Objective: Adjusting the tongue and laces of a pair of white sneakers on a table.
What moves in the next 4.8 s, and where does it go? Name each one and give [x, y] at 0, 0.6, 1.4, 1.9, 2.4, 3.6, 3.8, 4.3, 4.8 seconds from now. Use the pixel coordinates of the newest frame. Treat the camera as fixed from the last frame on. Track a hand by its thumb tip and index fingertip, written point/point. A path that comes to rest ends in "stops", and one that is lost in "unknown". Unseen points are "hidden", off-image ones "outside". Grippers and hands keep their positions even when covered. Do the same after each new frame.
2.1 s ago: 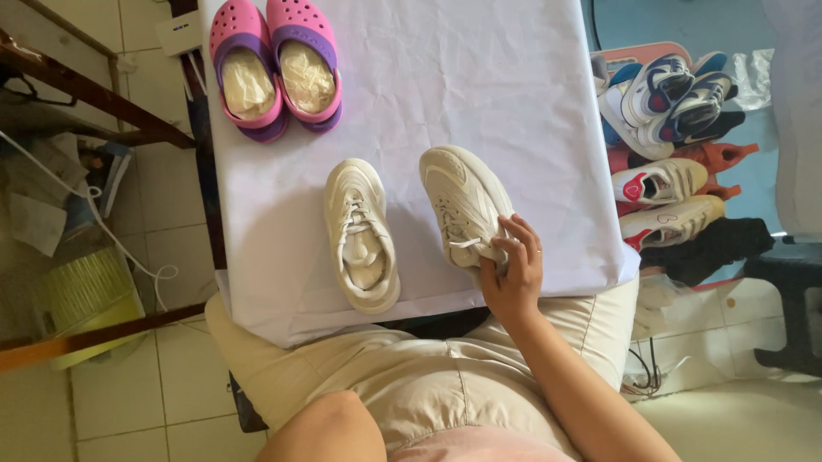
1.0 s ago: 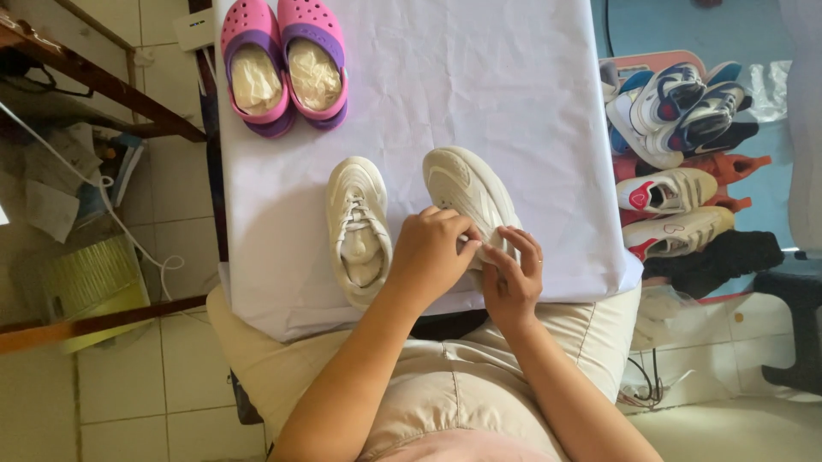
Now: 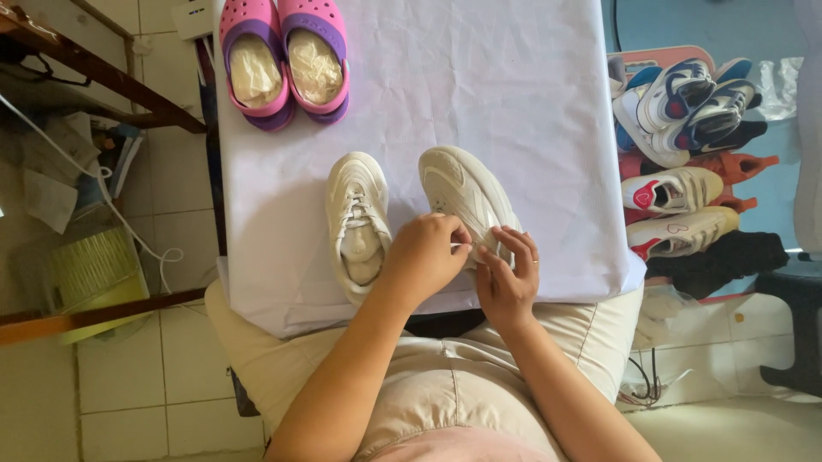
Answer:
left hand: [467, 250]/[463, 249] [465, 247]/[464, 248] [468, 248]/[459, 253] [468, 249]/[458, 254] [467, 250]/[457, 252] [459, 260]/[448, 264] [463, 258]/[450, 264] [464, 253]/[463, 252] [463, 256]/[462, 251]

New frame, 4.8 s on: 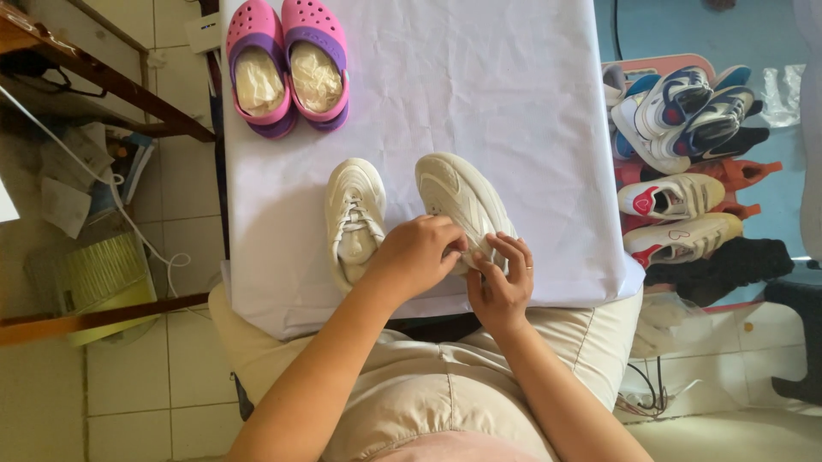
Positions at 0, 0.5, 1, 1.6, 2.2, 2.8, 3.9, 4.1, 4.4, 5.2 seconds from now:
left hand: [457, 257]/[456, 252] [453, 257]/[450, 257] [447, 259]/[445, 259] [446, 260]/[441, 259] [451, 258]/[449, 261] [464, 255]/[456, 260] [462, 261]/[448, 269] [461, 261]/[451, 265] [462, 259]/[458, 258] [467, 248]/[467, 264]
right hand: [476, 262]/[475, 255] [473, 264]/[471, 260] [470, 266]/[467, 260] [470, 265]/[467, 262] [472, 267]/[469, 261] [473, 264]/[470, 264] [467, 270]/[468, 273] [467, 268]/[469, 270] [469, 267]/[469, 266] [479, 262]/[480, 259]

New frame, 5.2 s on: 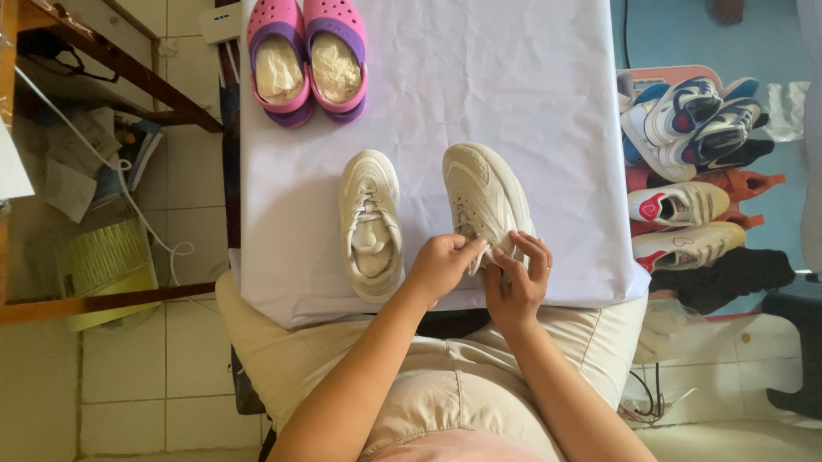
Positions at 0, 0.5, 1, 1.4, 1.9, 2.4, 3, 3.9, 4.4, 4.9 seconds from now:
white lace-up sneaker: [489, 210] [492, 209] [494, 209] [494, 210] [495, 209] [488, 211] [480, 213] [480, 214] [484, 220] [450, 237]
left hand: [482, 242]/[480, 258] [492, 240]/[491, 241] [493, 249]/[493, 241] [498, 252]/[491, 244] [494, 254]/[496, 245] [483, 243]/[482, 253] [470, 253]/[471, 252] [475, 250]/[471, 256] [480, 245]/[476, 240] [476, 255]/[474, 240]
right hand: [493, 257]/[494, 253] [494, 254]/[498, 251] [496, 255]/[503, 253] [490, 257]/[503, 255] [499, 258]/[512, 248] [493, 262]/[495, 248] [482, 265]/[491, 259] [484, 263]/[486, 261] [526, 237]/[525, 239] [498, 248]/[498, 250]

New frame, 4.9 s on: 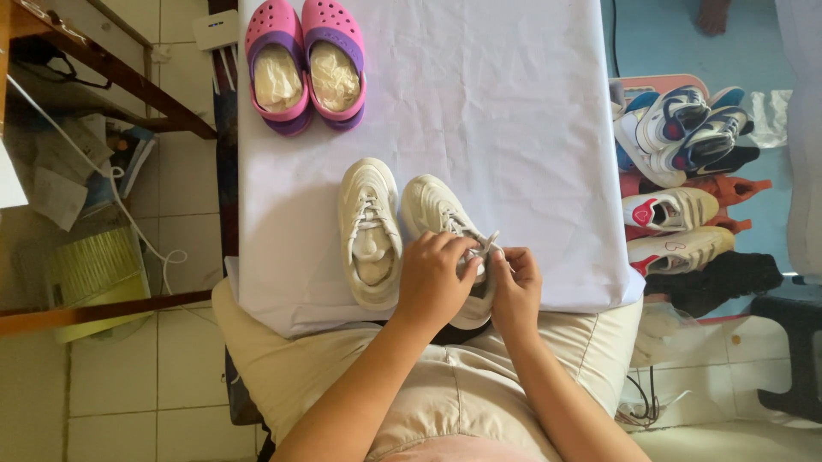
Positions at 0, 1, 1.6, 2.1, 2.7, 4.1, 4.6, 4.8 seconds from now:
left hand: [477, 261]/[475, 246] [465, 255]/[451, 237] [465, 259]/[454, 251] [458, 282]/[450, 274] [457, 285]/[454, 265] [464, 269]/[465, 269] [463, 273]/[458, 277] [461, 272]/[456, 274]
right hand: [498, 254]/[497, 256] [479, 258]/[484, 264] stops

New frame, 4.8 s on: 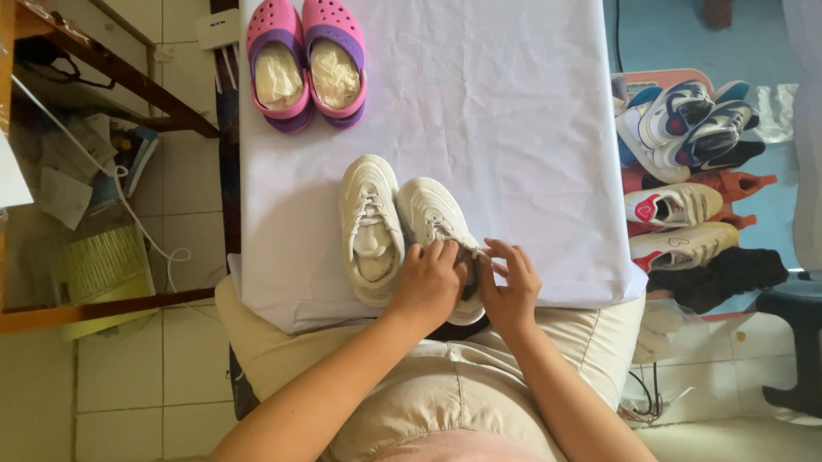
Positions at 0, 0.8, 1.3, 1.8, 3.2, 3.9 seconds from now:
left hand: [462, 268]/[457, 270] [466, 273]/[467, 273] [465, 274]/[467, 276] [459, 272]/[457, 273] [460, 275]/[445, 245] [459, 274]/[450, 249]
right hand: [484, 255]/[487, 240] [486, 255]/[498, 241] [480, 259]/[490, 264] [484, 259]/[486, 255] [486, 258]/[486, 248] [478, 255]/[472, 252]

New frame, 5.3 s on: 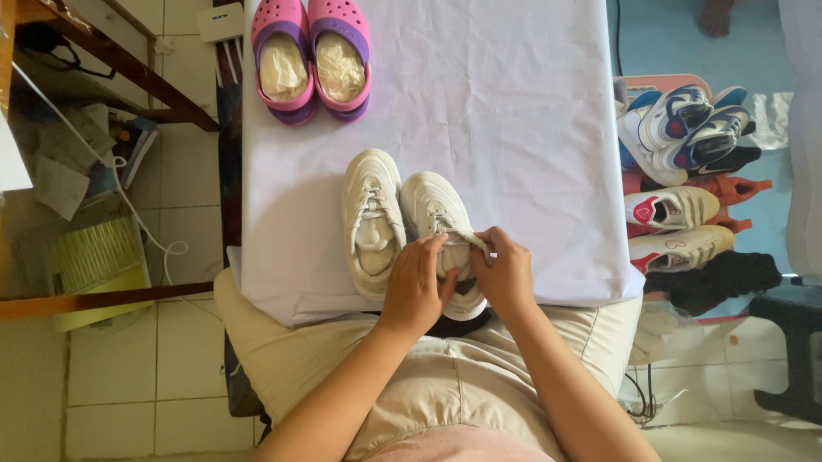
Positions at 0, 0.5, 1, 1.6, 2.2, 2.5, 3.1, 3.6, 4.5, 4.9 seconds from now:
left hand: [457, 266]/[446, 235] [456, 268]/[451, 238] [455, 269]/[458, 249] [472, 252]/[463, 250] [465, 250]/[464, 257] [462, 253]/[461, 266] [467, 259]/[468, 268] [476, 247]/[468, 254] [456, 260]/[445, 225] [456, 264]/[436, 213]
right hand: [474, 249]/[475, 240] [476, 249]/[491, 242] [476, 256]/[485, 243] [486, 250]/[493, 249] [484, 248]/[497, 235] [486, 248]/[496, 236] [486, 251]/[491, 252] [485, 249]/[491, 252] [476, 253]/[478, 243] [475, 249]/[488, 249]

